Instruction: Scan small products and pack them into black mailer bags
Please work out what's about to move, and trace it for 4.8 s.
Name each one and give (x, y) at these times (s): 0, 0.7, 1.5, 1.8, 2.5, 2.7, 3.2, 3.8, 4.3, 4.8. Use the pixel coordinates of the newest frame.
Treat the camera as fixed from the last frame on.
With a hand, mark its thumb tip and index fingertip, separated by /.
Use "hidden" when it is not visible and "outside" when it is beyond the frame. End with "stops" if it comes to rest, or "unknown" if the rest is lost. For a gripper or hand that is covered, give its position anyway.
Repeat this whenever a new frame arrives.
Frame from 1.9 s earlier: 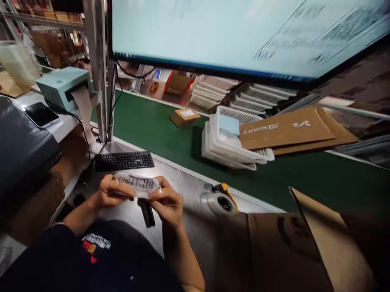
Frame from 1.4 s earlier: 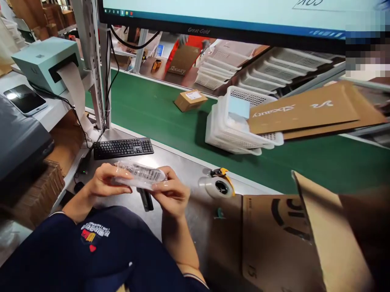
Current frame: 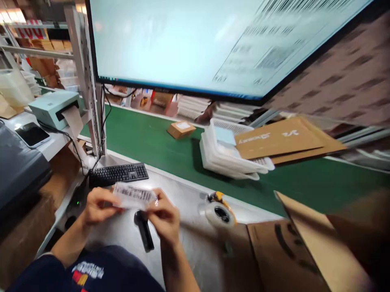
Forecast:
small plastic-wrapped product with barcode label: (134, 195) (135, 191) (128, 194) (131, 196) (131, 191) (127, 188) (128, 177) (130, 179) (132, 192) (129, 194)
left hand: (119, 212)/(121, 207) (122, 203)/(122, 200) (116, 207)/(117, 202) (116, 210)/(118, 202) (129, 205)/(126, 202) (125, 197)/(125, 194) (129, 186)/(125, 183) (134, 188)/(134, 185) (137, 203)/(138, 197) (134, 208)/(133, 206)
right hand: (143, 210)/(145, 213) (143, 204)/(145, 205) (136, 206)/(140, 208) (136, 208)/(139, 210) (138, 204)/(142, 199) (152, 189)/(154, 179) (138, 188)/(142, 182) (138, 186)/(139, 180) (139, 204)/(138, 202) (140, 207)/(146, 203)

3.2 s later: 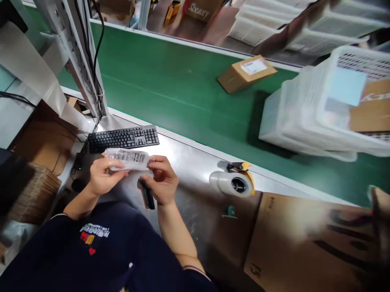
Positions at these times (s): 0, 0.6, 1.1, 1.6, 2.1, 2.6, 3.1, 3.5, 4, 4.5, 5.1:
small plastic-wrapped product with barcode label: (127, 159) (128, 167) (126, 201) (121, 203) (118, 194) (126, 200) (123, 178) (130, 164) (130, 163) (132, 166) (130, 180)
left hand: (127, 171)/(123, 167) (133, 177)/(134, 176) (132, 219)/(133, 212) (128, 221)/(125, 222) (128, 212)/(122, 210) (133, 216)/(133, 218) (126, 187)/(125, 189) (132, 171)/(130, 173) (137, 172)/(133, 173) (139, 174)/(141, 171) (137, 188)/(142, 185)
right hand: (139, 176)/(146, 167) (139, 178)/(141, 174) (136, 217)/(134, 224) (135, 232)/(146, 217) (129, 214)/(129, 217) (134, 218)/(140, 216) (152, 149)/(149, 144) (148, 140)/(147, 136) (150, 139)/(149, 136) (148, 172)/(143, 166) (157, 188)/(145, 167)

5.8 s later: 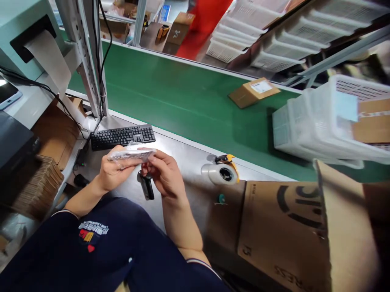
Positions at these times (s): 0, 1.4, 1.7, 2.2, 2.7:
small plastic-wrapped product with barcode label: (132, 154) (133, 152) (133, 149) (113, 143) (121, 162)
left hand: (137, 163)/(144, 162) (140, 161)/(142, 158) (138, 157)/(138, 157) (121, 151)/(118, 150) (126, 167)/(124, 168)
right hand: (145, 157)/(141, 155) (145, 158)/(142, 150) (143, 158)/(145, 143) (148, 146)/(147, 141) (146, 139)/(147, 136)

